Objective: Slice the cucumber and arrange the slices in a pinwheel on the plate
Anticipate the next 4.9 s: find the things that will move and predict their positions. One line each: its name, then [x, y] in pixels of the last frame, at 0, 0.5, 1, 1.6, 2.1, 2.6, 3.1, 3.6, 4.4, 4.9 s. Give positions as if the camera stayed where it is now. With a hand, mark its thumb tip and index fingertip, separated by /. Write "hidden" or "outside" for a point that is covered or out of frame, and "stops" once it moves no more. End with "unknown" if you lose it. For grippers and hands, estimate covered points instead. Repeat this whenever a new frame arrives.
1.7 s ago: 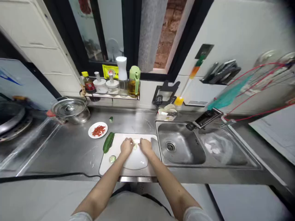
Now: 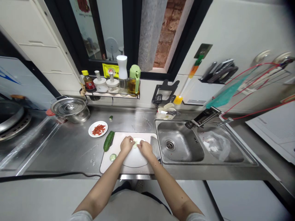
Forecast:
thin cucumber slice: [112, 157] [112, 157] [112, 157] [112, 156] [114, 154] [129, 150] [129, 150] [130, 150] [139, 154] [143, 151]
left hand: [133, 141]/[132, 140] [111, 155]/[110, 155] [111, 158]/[108, 156] [109, 156]/[110, 156] [113, 155]/[113, 154] [130, 152]/[127, 150] [129, 150]/[126, 151] [130, 149]/[128, 145] [140, 153]/[137, 147] [142, 149]/[143, 145]
right hand: [138, 144]/[140, 145] [157, 155]/[158, 160] [153, 156]/[153, 159] [153, 158]/[152, 160] [150, 156]/[150, 158] [131, 151]/[130, 149] [132, 149]/[131, 150] [132, 149]/[132, 150] [142, 155]/[141, 157] [145, 151]/[144, 152]

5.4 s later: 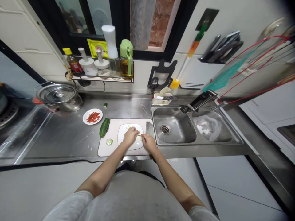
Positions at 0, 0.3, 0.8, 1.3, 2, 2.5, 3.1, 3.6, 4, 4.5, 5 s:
thin cucumber slice: [109, 142] [109, 142] [109, 142] [109, 142] [109, 142] [109, 142] [109, 142] [110, 141] [113, 134] [125, 131] [130, 130]
left hand: [137, 134]/[139, 133] [139, 134]/[140, 134] [138, 134]/[139, 133] [138, 134]/[139, 133] [138, 134]/[139, 133] [110, 133]/[110, 131] [106, 141]/[106, 139] [107, 140]/[108, 140] [114, 135]/[112, 135] [123, 129]/[123, 130] [131, 129]/[129, 124]
right hand: [143, 138]/[141, 136] [143, 139]/[140, 137] [142, 139]/[140, 137] [142, 139]/[140, 136] [141, 139]/[140, 136] [154, 137]/[152, 134] [149, 136]/[148, 134] [148, 137]/[147, 136] [140, 134]/[139, 133] [129, 129]/[128, 131] [132, 129]/[133, 130]

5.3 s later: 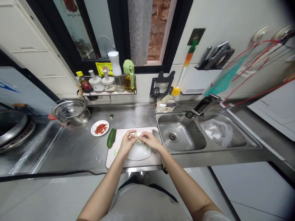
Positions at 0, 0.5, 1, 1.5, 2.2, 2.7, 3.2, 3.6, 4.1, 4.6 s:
thin cucumber slice: [138, 136] [138, 138] [138, 139] [143, 141] [145, 142] stops
left hand: [139, 136]/[136, 131] [139, 135]/[135, 131] [139, 136]/[136, 131] [143, 141]/[141, 137] [143, 145]/[143, 143] [142, 144]/[143, 144] [142, 144]/[143, 143] [144, 143]/[143, 143] [144, 143]/[144, 143] [141, 142]/[143, 141]
right hand: [139, 137]/[141, 138] [138, 138]/[140, 138] [138, 138]/[140, 139] [146, 140]/[145, 140] [148, 141]/[147, 142] [148, 141]/[147, 141] [148, 142]/[147, 141] [152, 140]/[152, 140] [150, 143]/[150, 143] [149, 148]/[147, 147]

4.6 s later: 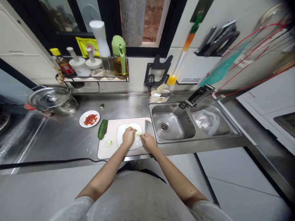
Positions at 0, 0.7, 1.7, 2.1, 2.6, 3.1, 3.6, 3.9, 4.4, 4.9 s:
thin cucumber slice: [109, 144] [109, 144] [109, 144] [109, 144] [109, 144] [108, 143] [115, 136] [124, 135] [126, 133] [126, 130]
left hand: [134, 133]/[136, 131] [137, 134]/[136, 132] [134, 140]/[137, 137] [103, 142]/[104, 139] [107, 144]/[105, 140] [106, 143]/[106, 141] [115, 138]/[114, 138] [125, 137]/[124, 136] [126, 132]/[124, 128] [127, 132]/[124, 126]
right hand: [142, 138]/[140, 137] [141, 137]/[139, 136] [144, 137]/[141, 134] [157, 133]/[155, 130] [155, 134]/[154, 131] [152, 135]/[152, 132] [139, 134]/[138, 132] [126, 135]/[124, 135] [129, 133]/[127, 133] [129, 133]/[129, 133]

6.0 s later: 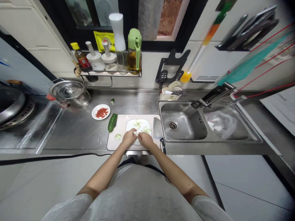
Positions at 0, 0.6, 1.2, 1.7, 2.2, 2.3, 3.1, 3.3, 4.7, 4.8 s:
thin cucumber slice: [118, 137] [118, 137] [118, 137] [118, 137] [118, 137] [118, 137] [118, 137] [117, 136] [134, 130] [134, 130]
left hand: [135, 136]/[137, 131] [135, 137]/[136, 133] [136, 137]/[136, 134] [136, 137]/[136, 133] [134, 135]/[134, 133] [132, 134]/[132, 132] [116, 137]/[114, 136] [117, 137]/[115, 136] [132, 128]/[134, 129] [133, 129]/[133, 127]
right hand: [140, 136]/[139, 138] [139, 140]/[139, 139] [139, 140]/[139, 140] [139, 140]/[139, 140] [141, 138]/[140, 138] [140, 139]/[139, 139] [159, 132]/[157, 131] [157, 133]/[155, 132] [136, 130]/[136, 132] [137, 130]/[137, 132]

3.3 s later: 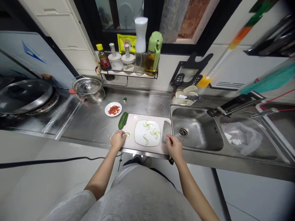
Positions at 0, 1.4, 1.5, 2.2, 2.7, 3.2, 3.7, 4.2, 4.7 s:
thin cucumber slice: [127, 134] [145, 130] [145, 130] [145, 134] [146, 137] stops
left hand: [126, 135]/[124, 134] [143, 128]/[144, 129] [143, 130]/[144, 127] [144, 135]/[142, 132] [143, 139]/[143, 137] [143, 139]/[143, 138] [143, 138]/[143, 139] [143, 138]/[143, 138] [145, 137]/[143, 137]
right hand: [167, 137]/[165, 136] [147, 131]/[146, 132] [147, 131]/[147, 133] [147, 135]/[147, 134] [147, 138]/[147, 137] [148, 138]/[147, 138] [148, 137]/[147, 138] [149, 137]/[148, 137] [151, 136]/[150, 135]

